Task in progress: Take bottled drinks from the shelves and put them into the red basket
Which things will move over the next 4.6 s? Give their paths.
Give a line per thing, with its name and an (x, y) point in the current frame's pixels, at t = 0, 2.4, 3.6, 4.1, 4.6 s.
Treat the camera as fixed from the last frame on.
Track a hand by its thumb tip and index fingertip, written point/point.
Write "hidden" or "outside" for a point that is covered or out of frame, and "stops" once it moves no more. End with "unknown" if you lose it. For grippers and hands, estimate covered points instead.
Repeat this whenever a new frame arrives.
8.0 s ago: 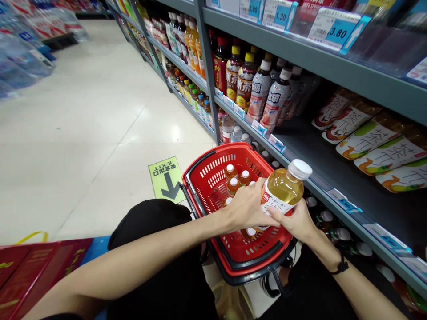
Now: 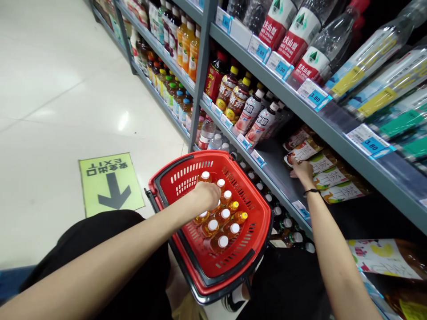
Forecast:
pink and white peach drink bottle: (262, 124) (266, 131) (252, 198) (250, 197) (248, 198)
left hand: (214, 198)/(213, 196) (208, 196)/(212, 194) (255, 162)/(257, 176) (263, 179)/(256, 174) (263, 182)/(257, 173)
right hand: (292, 158)/(295, 164) (250, 134)/(262, 132) (257, 211)/(246, 204) (252, 211)/(241, 204) (253, 211)/(240, 206)

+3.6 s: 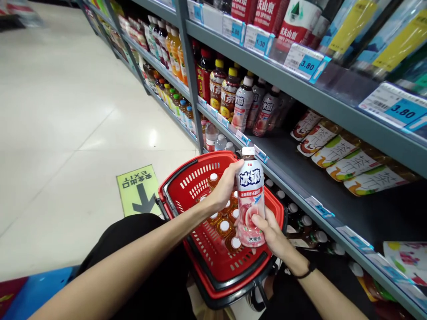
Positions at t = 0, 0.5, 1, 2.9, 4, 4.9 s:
pink and white peach drink bottle: (251, 198) (249, 197) (247, 199) (259, 214) (256, 200) (251, 192)
left hand: (244, 159)/(253, 174) (253, 178)/(250, 172) (252, 182)/(250, 171) (263, 210)/(260, 184) (246, 191)/(243, 181) (242, 185)/(239, 175)
right hand: (250, 216)/(243, 207) (245, 215)/(239, 206) (250, 214)/(239, 208) (260, 202)/(237, 208) (258, 207)/(244, 212) (246, 211)/(250, 203)

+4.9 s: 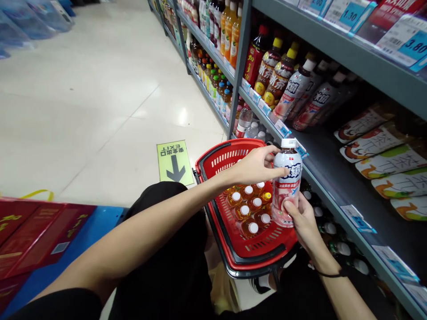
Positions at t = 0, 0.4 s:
left hand: (290, 174)/(285, 164) (288, 165)/(286, 163)

